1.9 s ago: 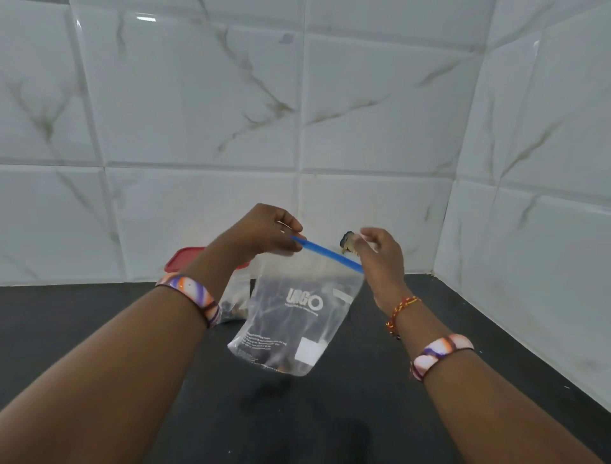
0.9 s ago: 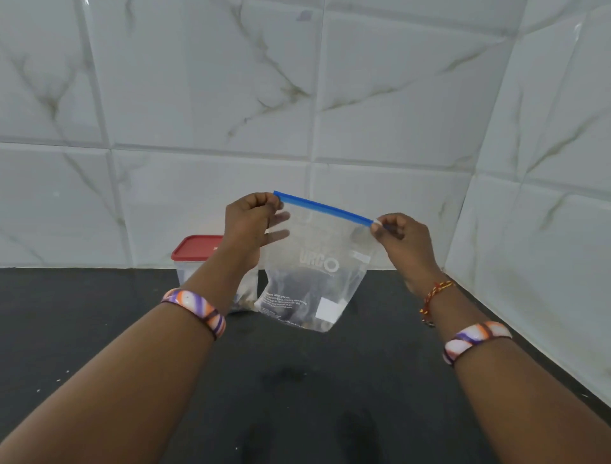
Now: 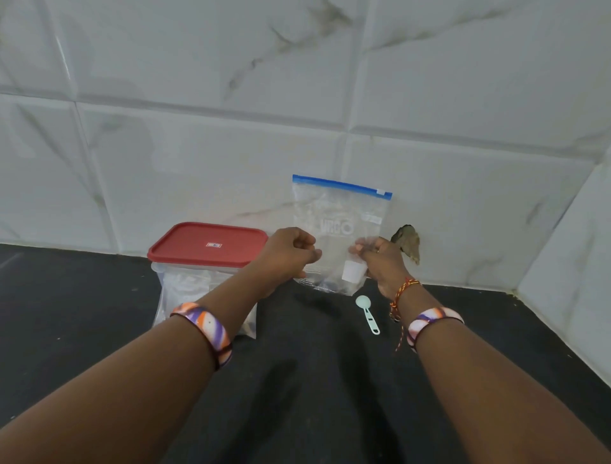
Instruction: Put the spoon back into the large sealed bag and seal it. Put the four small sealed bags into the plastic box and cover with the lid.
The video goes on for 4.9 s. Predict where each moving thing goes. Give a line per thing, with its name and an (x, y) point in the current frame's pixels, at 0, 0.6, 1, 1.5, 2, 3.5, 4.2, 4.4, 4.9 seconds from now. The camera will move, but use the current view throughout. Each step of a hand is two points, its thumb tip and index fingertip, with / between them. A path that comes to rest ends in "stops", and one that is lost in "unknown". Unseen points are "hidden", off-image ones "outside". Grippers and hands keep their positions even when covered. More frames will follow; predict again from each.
red plastic lid: (210, 245) (210, 245) (210, 245) (214, 245) (215, 194) (400, 442) stops
small clear bag of dark spices: hidden (180, 312) (180, 312) (180, 312) (180, 312) (180, 312) (174, 297) (172, 226) hidden
small clear bag of dark spices: (246, 320) (246, 320) (246, 320) (246, 320) (246, 320) (246, 320) (234, 300) (240, 244) hidden
left hand: (319, 251)/(314, 241) (199, 248)/(195, 235) (151, 274)/(132, 251) (158, 270)/(164, 245) (159, 269)/(163, 240) (207, 357)/(203, 345) (155, 289)/(159, 288) (151, 230)/(156, 217) (193, 249)/(195, 251)
right hand: (352, 246)/(354, 242) (350, 245)/(401, 229) (159, 253)/(189, 229) (156, 261)/(167, 247) (202, 161)/(204, 175) (359, 391)/(369, 369) (246, 309)/(250, 300) (252, 256)/(257, 247) (248, 254)/(248, 255)

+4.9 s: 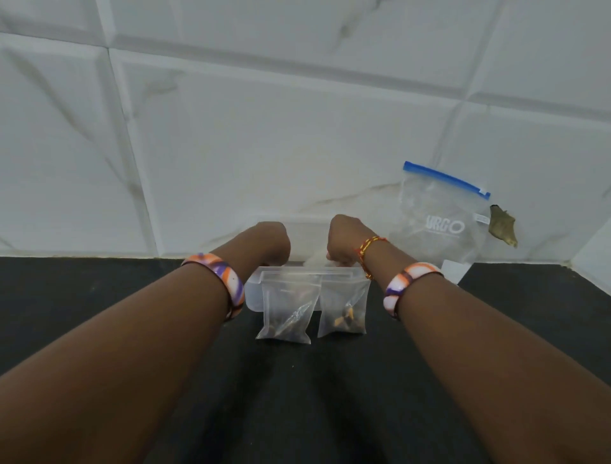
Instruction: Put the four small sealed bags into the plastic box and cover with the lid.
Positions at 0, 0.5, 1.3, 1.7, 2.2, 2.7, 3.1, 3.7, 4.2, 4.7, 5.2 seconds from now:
red plastic lid: (583, 445) (583, 445) (583, 445) (583, 445) (583, 445) (583, 445) (604, 429) (525, 293) (320, 242) (303, 241) (304, 241)
small clear bag of brown spices: (287, 312) (287, 312) (293, 236) hidden hidden hidden hidden hidden hidden hidden hidden
small clear bag of tan spices: (343, 307) (343, 307) (348, 225) hidden hidden hidden hidden hidden hidden hidden hidden
left hand: (276, 248)/(272, 250) (259, 258)/(230, 239) (267, 225)/(272, 199) (273, 247)/(275, 244) (336, 246)/(335, 248) (503, 412)/(491, 424) (530, 383)/(521, 395) (442, 268)/(416, 262) (248, 248)/(264, 244) (241, 230)/(254, 235) (252, 211)/(242, 227)
right hand: (335, 249)/(333, 249) (369, 258)/(377, 230) (368, 231)/(365, 218) (329, 250)/(327, 248) (356, 239)/(349, 241) outside outside (610, 305)/(604, 279) (384, 241)/(374, 221) (363, 250)/(359, 249) (351, 218)/(353, 230)

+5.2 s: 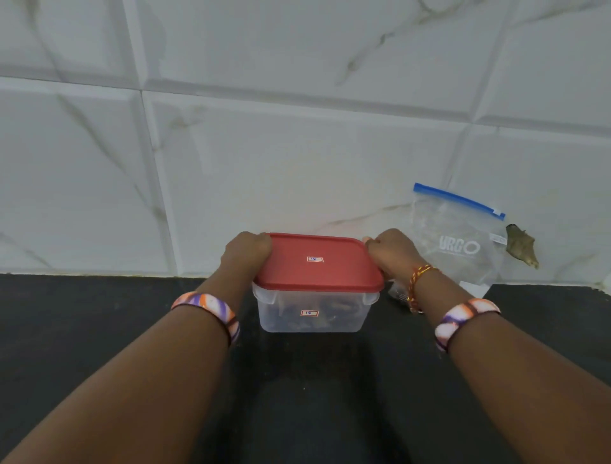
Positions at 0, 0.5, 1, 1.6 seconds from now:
left hand: (265, 232)/(256, 247) (267, 225)/(251, 244) (267, 259)/(258, 281) (258, 260)/(245, 288)
right hand: (362, 238)/(365, 250) (354, 238)/(361, 249) (363, 275)/(369, 284) (374, 269)/(369, 283)

